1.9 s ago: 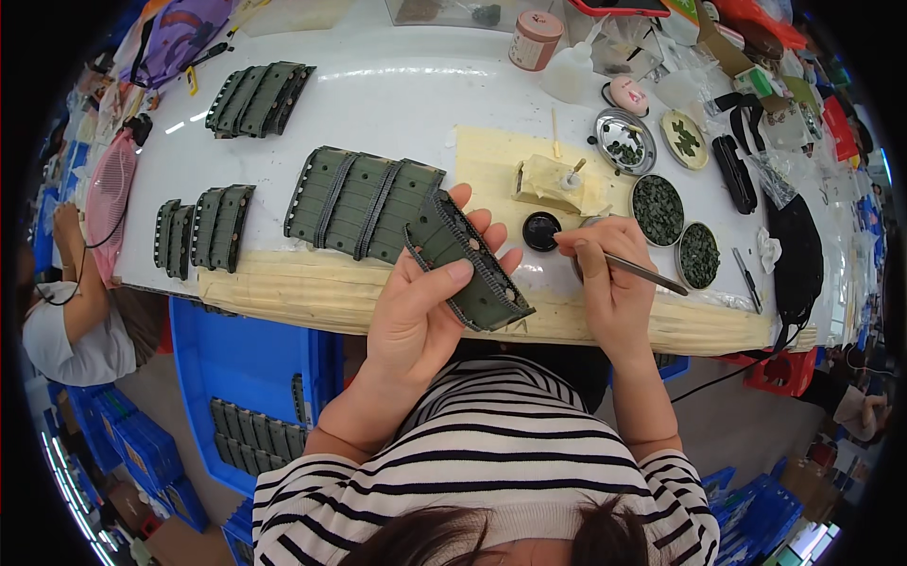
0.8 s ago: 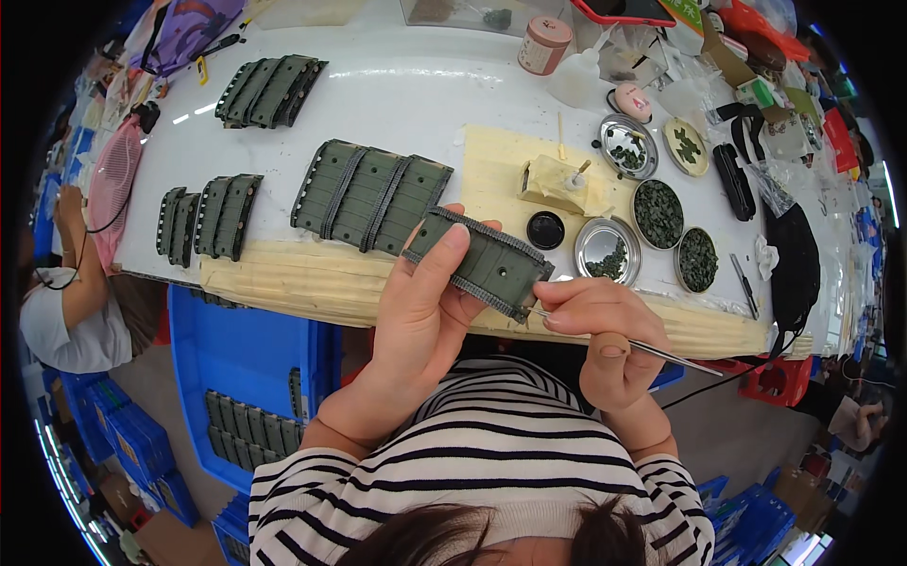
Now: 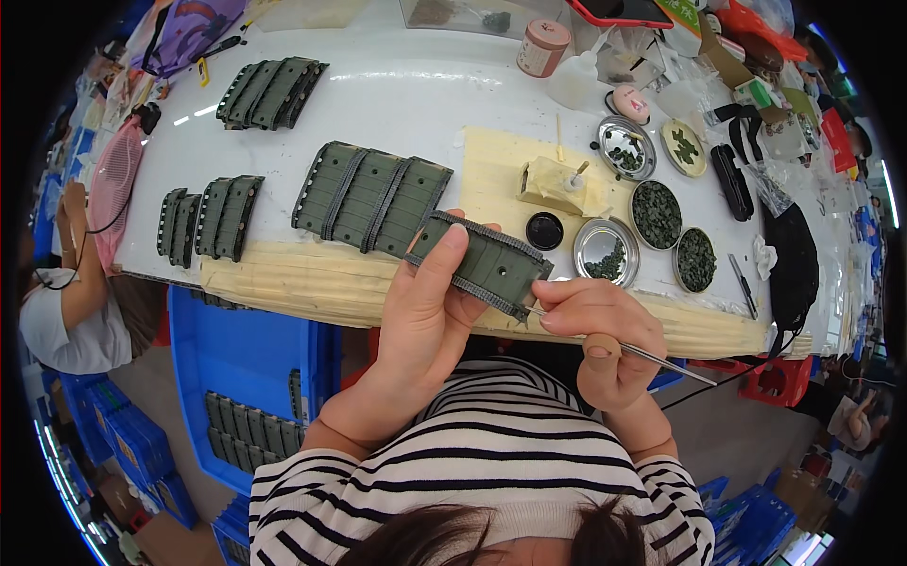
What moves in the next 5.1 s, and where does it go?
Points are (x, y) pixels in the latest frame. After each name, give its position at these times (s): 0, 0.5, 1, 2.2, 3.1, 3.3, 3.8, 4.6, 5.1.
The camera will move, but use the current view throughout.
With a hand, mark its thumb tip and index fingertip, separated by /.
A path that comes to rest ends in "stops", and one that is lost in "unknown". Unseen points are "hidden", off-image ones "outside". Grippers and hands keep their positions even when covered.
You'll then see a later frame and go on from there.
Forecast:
green model tank hull: (479, 266) (481, 267) (492, 269) (528, 231) (565, 314) (534, 269) (543, 271) (536, 265) (524, 262)
metal tweezers: (632, 350) (622, 372) (665, 366) (676, 375) (720, 311) (714, 306) (665, 327) (685, 240) (664, 231)
left hand: (445, 231)/(462, 214) (451, 234)/(459, 211) (448, 225)/(465, 191) (467, 209)/(542, 219) (558, 341)/(566, 292) (540, 297)/(535, 235) (537, 302)/(531, 262) (537, 296)/(538, 240) (529, 293)/(525, 243)
right hand: (569, 339)/(553, 318) (553, 367)/(547, 329) (661, 387)/(602, 331) (656, 360)/(630, 329) (718, 243)/(694, 218) (695, 242)/(675, 229) (622, 290)/(616, 238) (688, 230)/(685, 224) (655, 224)/(660, 220)

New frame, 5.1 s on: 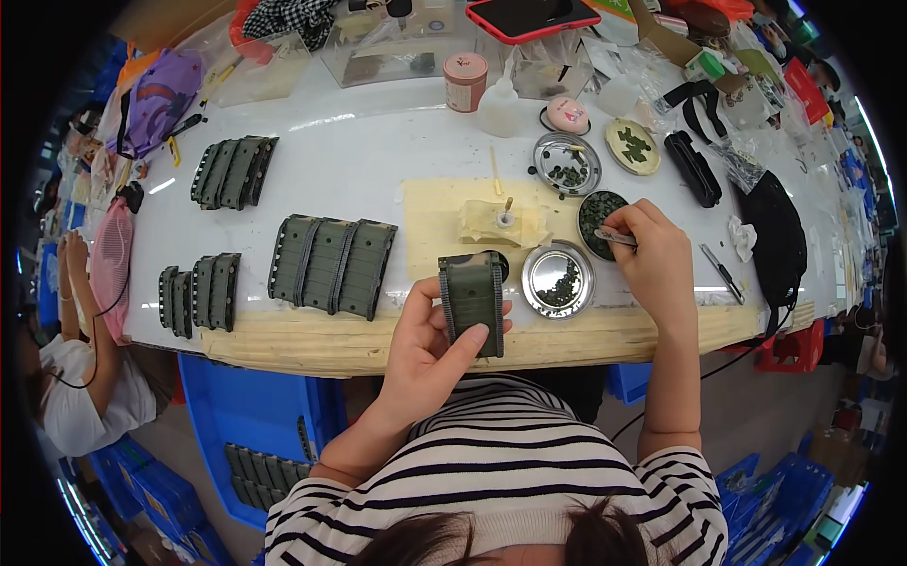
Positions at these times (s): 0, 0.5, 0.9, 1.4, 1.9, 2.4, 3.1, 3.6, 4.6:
green model tank hull: (472, 303) (481, 305) (492, 319) (494, 323) (496, 327) (497, 323) (481, 316) (484, 322) (489, 318)
metal tweezers: (622, 239) (648, 284) (608, 302) (562, 352) (555, 365) (574, 353) (700, 275) (685, 271) (695, 277)
left hand: (480, 331)/(470, 284) (484, 334)/(475, 289) (486, 348)/(480, 304) (492, 345)/(479, 304) (496, 351)/(482, 306) (498, 348)/(487, 304) (488, 345)/(481, 295) stops
right hand: (612, 234)/(617, 229) (590, 266)/(596, 251) (544, 286)/(551, 273) (534, 286)/(541, 270) (545, 307)/(539, 277) (538, 300)/(535, 276) (681, 257)/(686, 249) (665, 264)/(670, 256) (675, 259)/(675, 245)

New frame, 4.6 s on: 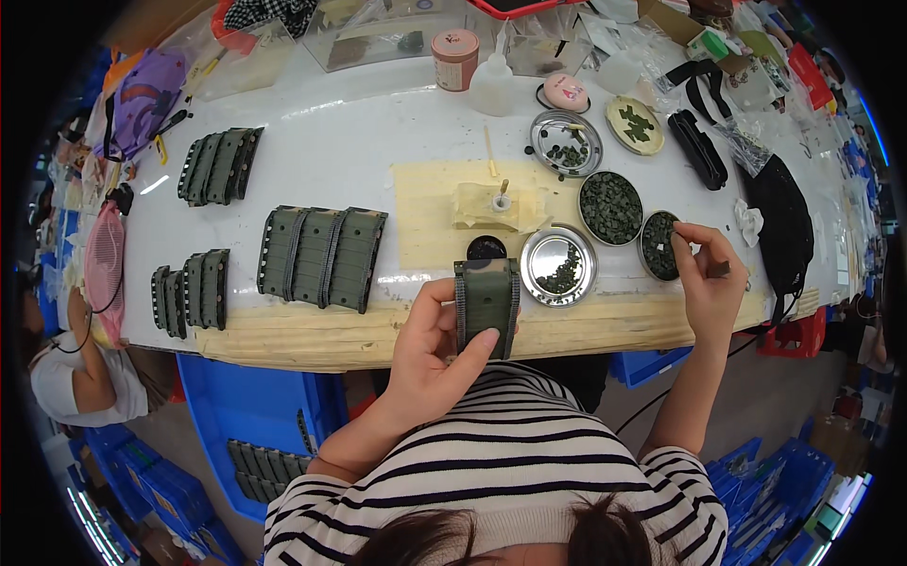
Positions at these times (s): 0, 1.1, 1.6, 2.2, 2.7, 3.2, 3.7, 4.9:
green model tank hull: (486, 307) (468, 331) (474, 328) (479, 326) (472, 302) (461, 316) (466, 332) (453, 309)
metal tweezers: (701, 262) (538, 371) (536, 386) (552, 375) (626, 270) (548, 204) (606, 298) (591, 236)
thin wooden glue applicator stick: (503, 190) (503, 190) (503, 190) (503, 190) (503, 190) (501, 188) (514, 246) (519, 192)
left hand: (488, 335)/(477, 286) (478, 338)/(471, 294) (478, 335)/(473, 284) (490, 334)/(481, 285) (470, 325)/(458, 286) (460, 335)/(468, 280) (433, 306)/(488, 275) (408, 300)/(448, 254)
right hand: (680, 243)/(680, 228) (506, 299)/(503, 289) (516, 325)/(500, 282) (498, 316)/(503, 285) (563, 231)/(564, 204) (517, 197)/(515, 177) (546, 252)/(547, 228) (534, 194)/(544, 188)

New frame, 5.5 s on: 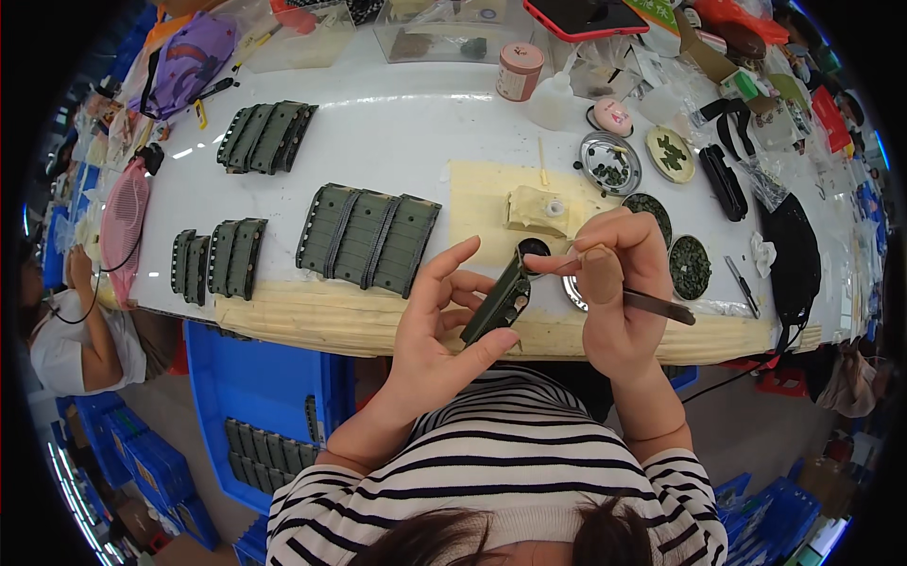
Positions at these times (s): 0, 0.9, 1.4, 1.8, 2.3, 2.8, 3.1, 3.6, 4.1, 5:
green model tank hull: (499, 301) (498, 290) (509, 298) (500, 311) (271, 223) (289, 229) stops
metal tweezers: (638, 300) (653, 267) (591, 243) (639, 331) (654, 339) (731, 333) (736, 299) (737, 288) (738, 283) (739, 276)
thin wooden glue applicator stick: (568, 253) (576, 219) (557, 197) stops
left hand: (512, 336)/(470, 241) (500, 325)/(475, 246) (477, 319)/(512, 274) (495, 345)/(508, 279) (291, 228)/(253, 208) (293, 299)/(280, 297) (452, 366)/(450, 352) (524, 300)/(524, 281) (527, 304)/(526, 285) (534, 325)/(533, 306)
right hand: (599, 253)/(582, 247) (603, 213)/(602, 207) (569, 209)/(572, 181) (578, 295)/(584, 251) (603, 297)/(602, 279) (725, 278)/(713, 261) (741, 279)/(732, 271) (743, 271)/(732, 272) (744, 258)/(733, 262) (749, 250)/(738, 261)

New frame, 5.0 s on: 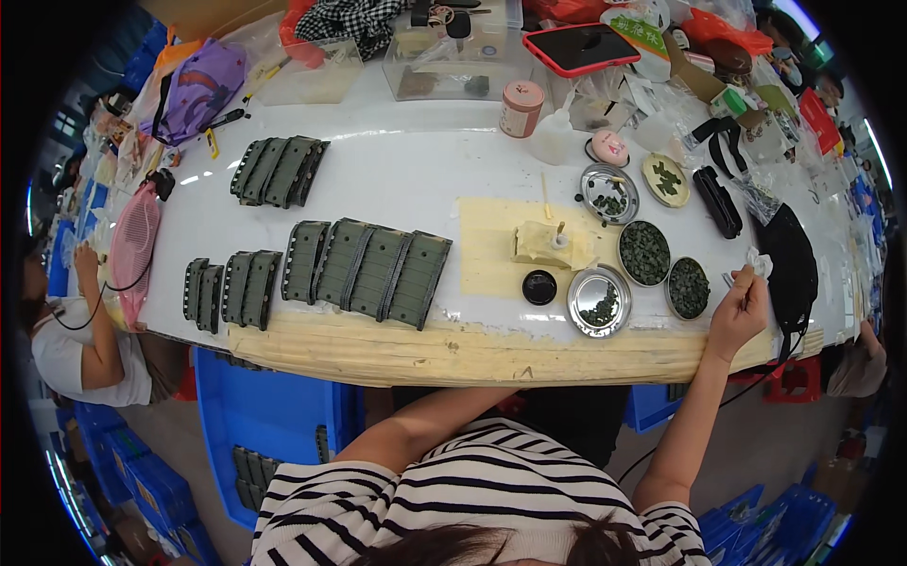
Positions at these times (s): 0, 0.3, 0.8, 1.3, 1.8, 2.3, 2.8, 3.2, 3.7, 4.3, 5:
green model tank hull: (286, 170) (286, 170) (286, 170) (292, 159) (410, 309) (527, 336) (498, 330) (513, 328) (507, 326) (527, 333) (536, 358)
metal tweezers: (738, 291) (742, 292) (739, 296) (740, 301) (712, 354) (669, 315) (658, 305) (678, 317) (661, 322) (635, 340) (621, 382)
left hand: (541, 351)/(540, 333) (540, 382)/(543, 364) (293, 176)/(282, 174) (299, 166)/(286, 170) (404, 330)/(404, 231) (534, 349)/(529, 286) (507, 351)/(485, 316) (513, 341)/(506, 303) (504, 331)/(516, 282) (531, 326)/(536, 340) (529, 323)/(525, 354)
right hand: (747, 265)/(737, 276) (749, 267)/(741, 275) (751, 278)/(739, 282) (754, 284)/(740, 288) (766, 397)/(698, 313) (632, 301)/(633, 287) (627, 289)/(627, 285) (662, 300)/(642, 293) (661, 313)/(618, 309) (589, 331)/(572, 331) (561, 395)/(562, 357)

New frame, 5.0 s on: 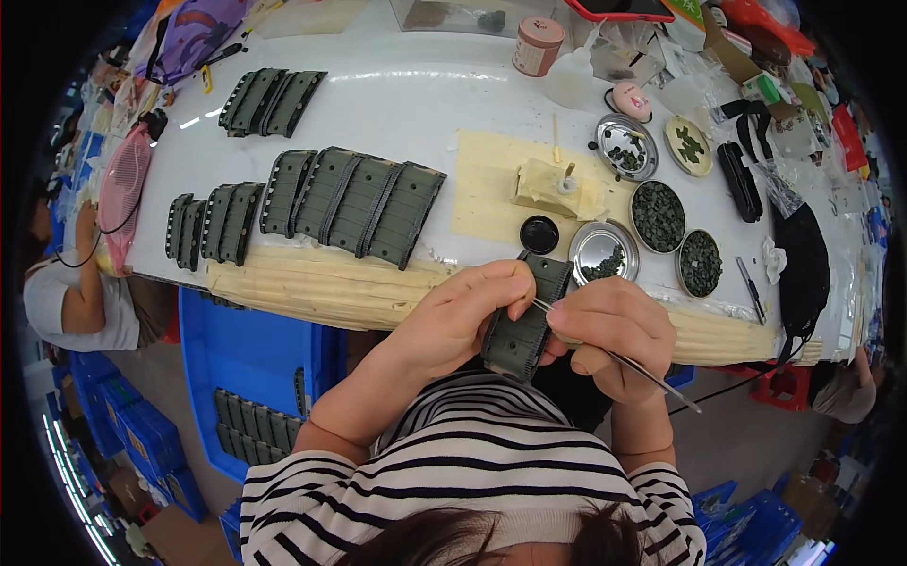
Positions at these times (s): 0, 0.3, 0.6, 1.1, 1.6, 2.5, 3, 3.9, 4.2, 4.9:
green model tank hull: (526, 317) (527, 321) (527, 324) (527, 323) (526, 322) (525, 320) (457, 261) (453, 260) (458, 266) hidden
metal tweezers: (619, 357) (618, 362) (620, 364) (619, 359) (620, 353) (617, 348) (631, 272) (645, 318) (630, 307) (627, 311)
right hand: (551, 363)/(555, 319) (552, 375)/(553, 324) (553, 380)/(552, 326) (554, 381)/(552, 323) (560, 377)/(552, 319) (557, 351)/(552, 315) (576, 249)/(571, 244) (597, 302)/(579, 289) (576, 297)/(558, 282) (569, 299)/(555, 285)

